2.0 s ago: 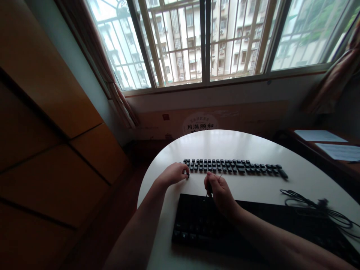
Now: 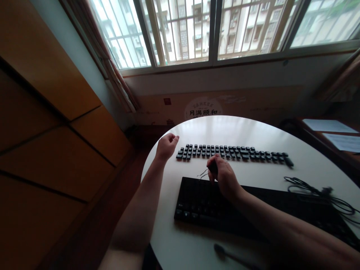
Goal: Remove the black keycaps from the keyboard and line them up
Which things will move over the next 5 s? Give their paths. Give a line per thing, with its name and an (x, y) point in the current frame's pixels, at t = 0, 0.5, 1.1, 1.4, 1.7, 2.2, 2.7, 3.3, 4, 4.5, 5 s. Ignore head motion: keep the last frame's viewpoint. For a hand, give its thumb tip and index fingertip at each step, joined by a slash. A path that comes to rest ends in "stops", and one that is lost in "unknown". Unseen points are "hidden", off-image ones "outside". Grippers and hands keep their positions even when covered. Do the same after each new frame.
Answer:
black wire keycap puller: (213, 168) (214, 164) (214, 164) (214, 164) (213, 163) (213, 164) (203, 169) (207, 173) (204, 174) (202, 171) (209, 171)
left hand: (178, 137)/(175, 143) (171, 135)/(164, 142) (169, 134)/(162, 142) (169, 134)/(161, 142) (169, 134)/(161, 143) (168, 131)/(163, 144) stops
right hand: (215, 153)/(209, 166) (217, 153)/(212, 161) (216, 153)/(212, 161) (216, 153)/(211, 162) (216, 154)/(211, 162) (215, 154)/(211, 162) (198, 169)/(199, 171) (206, 161)/(207, 170) (202, 164)/(202, 172) (199, 166)/(200, 170) (209, 154)/(209, 168)

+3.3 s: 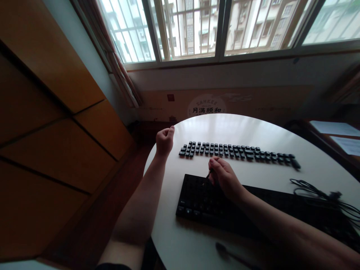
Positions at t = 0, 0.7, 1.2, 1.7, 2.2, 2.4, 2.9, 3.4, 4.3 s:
black wire keycap puller: (211, 171) (208, 171) (205, 169) (213, 169) (252, 150) (256, 168) (219, 188) (219, 191) (213, 201)
left hand: (174, 127)/(169, 140) (174, 127)/(169, 139) (174, 127)/(169, 139) (173, 128)/(169, 139) (176, 128)/(171, 139) (179, 129)/(172, 141) (197, 142)/(187, 150) (201, 174)/(194, 172) (201, 177)/(194, 171)
right hand: (210, 159)/(211, 168) (206, 162)/(206, 170) (203, 163)/(204, 168) (214, 152)/(213, 166) (265, 122)/(251, 146) (251, 166)/(247, 172) (219, 182)/(220, 188) (214, 187)/(215, 194) (205, 205)/(212, 208)

